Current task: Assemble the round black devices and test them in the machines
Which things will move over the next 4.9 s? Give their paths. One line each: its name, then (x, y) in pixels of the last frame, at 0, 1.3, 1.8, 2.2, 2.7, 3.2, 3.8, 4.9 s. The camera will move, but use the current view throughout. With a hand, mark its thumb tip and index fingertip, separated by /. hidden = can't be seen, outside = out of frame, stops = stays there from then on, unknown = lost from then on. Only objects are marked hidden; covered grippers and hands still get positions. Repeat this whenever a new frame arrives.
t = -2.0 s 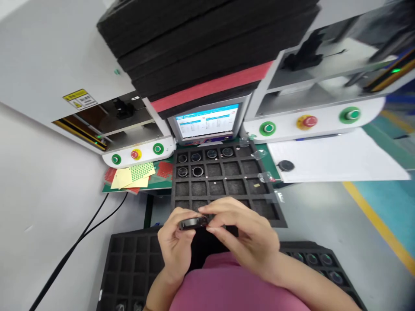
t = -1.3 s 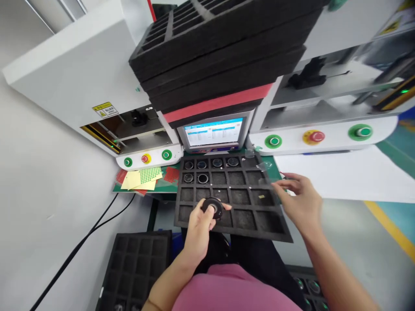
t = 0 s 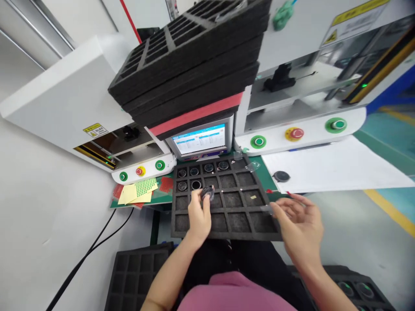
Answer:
round black device: (207, 194) (213, 183) (213, 187) stops
round black device: (281, 176) (271, 175) (212, 230) (205, 243) (211, 250) (213, 244) (197, 211) (206, 215)
left hand: (205, 194)/(208, 189) (222, 204)/(214, 183) (207, 233)/(228, 228) (211, 251)/(211, 242) (210, 255)/(214, 242) (213, 247)/(214, 235) (203, 208)/(202, 210) (203, 225)/(209, 207)
right hand: (269, 199)/(289, 196) (273, 170)/(274, 162) (219, 243)/(222, 206) (221, 251)/(223, 239) (225, 244)/(218, 251) (227, 251)/(222, 256) (275, 190)/(280, 192) (215, 215)/(233, 199)

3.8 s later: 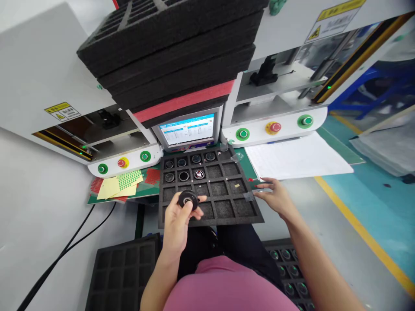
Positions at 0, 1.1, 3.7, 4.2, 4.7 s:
round black device: (188, 201) (198, 205) hidden hidden hidden
round black device: outside outside outside outside (133, 271)
left hand: (195, 198)/(193, 200) (196, 215)/(201, 196) outside outside (143, 266)/(143, 265)
right hand: (257, 179)/(260, 181) (208, 204)/(224, 187) unknown

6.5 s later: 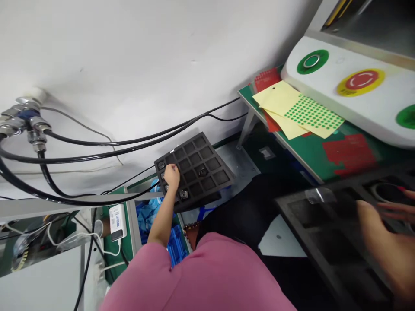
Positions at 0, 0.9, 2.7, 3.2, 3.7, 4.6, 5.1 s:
round black device: (173, 168) (293, 185) hidden hidden hidden hidden hidden
left hand: (181, 167)/(177, 165) (286, 195)/(277, 188) outside outside outside outside outside

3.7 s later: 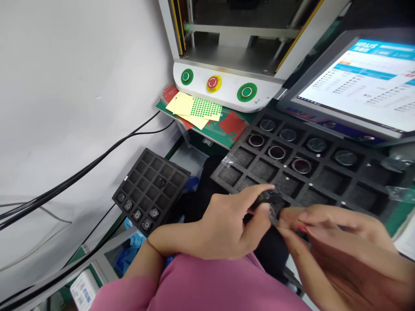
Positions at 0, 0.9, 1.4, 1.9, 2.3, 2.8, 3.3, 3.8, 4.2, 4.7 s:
round black device: (270, 204) (273, 203) (301, 217) (297, 215) (334, 223) outside outside outside outside outside
clear plastic film piece: hidden (280, 209) (331, 271) (358, 234) outside outside outside stops
left hand: (270, 210)/(276, 188) (276, 215)/(282, 198) (306, 231)/(311, 220) (312, 237)/(300, 223) (348, 231)/(318, 219) unknown
right hand: (294, 230)/(298, 228) (281, 212)/(344, 204) (378, 272)/outside (396, 234)/(398, 238) outside unknown

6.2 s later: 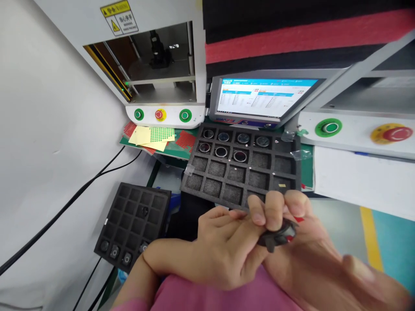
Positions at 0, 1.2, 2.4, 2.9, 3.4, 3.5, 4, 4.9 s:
round black device: (143, 210) (143, 210) hidden (142, 219) (152, 210) (165, 211) (232, 216) (245, 227)
round black device: (278, 234) (282, 213) (224, 159) stops
left hand: (270, 241)/(274, 230) (276, 215)/(270, 215) (155, 198)/(155, 197) (147, 212)/(145, 212) (172, 207)/(169, 204) (189, 208)/(188, 203) (238, 238)/(251, 201) (246, 255)/(254, 207)
right hand: (328, 243)/(294, 220) (279, 211)/(288, 200) unknown

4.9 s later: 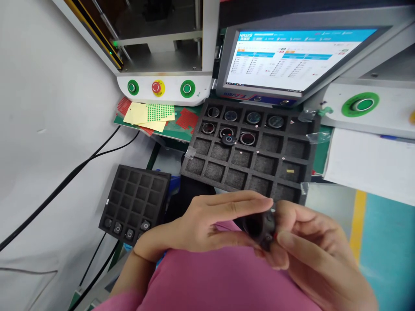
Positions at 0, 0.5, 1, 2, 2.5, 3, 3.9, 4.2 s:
round black device: (261, 226) (260, 231) (252, 219) (259, 208) (267, 211) (268, 217) (252, 200) (253, 201)
left hand: (252, 248)/(272, 200) (258, 251)/(286, 206) (248, 235)/(275, 202) (265, 224)/(269, 222) (263, 225)/(275, 197) (263, 234)/(282, 185) (251, 212)/(262, 200) (251, 215)/(262, 199)
right hand: (273, 231)/(281, 247) (271, 234)/(282, 251) (260, 221)/(277, 225) (265, 203)/(261, 204) (274, 209)/(272, 212) (290, 223)/(271, 217) (260, 206)/(248, 199) (254, 203)/(248, 199)

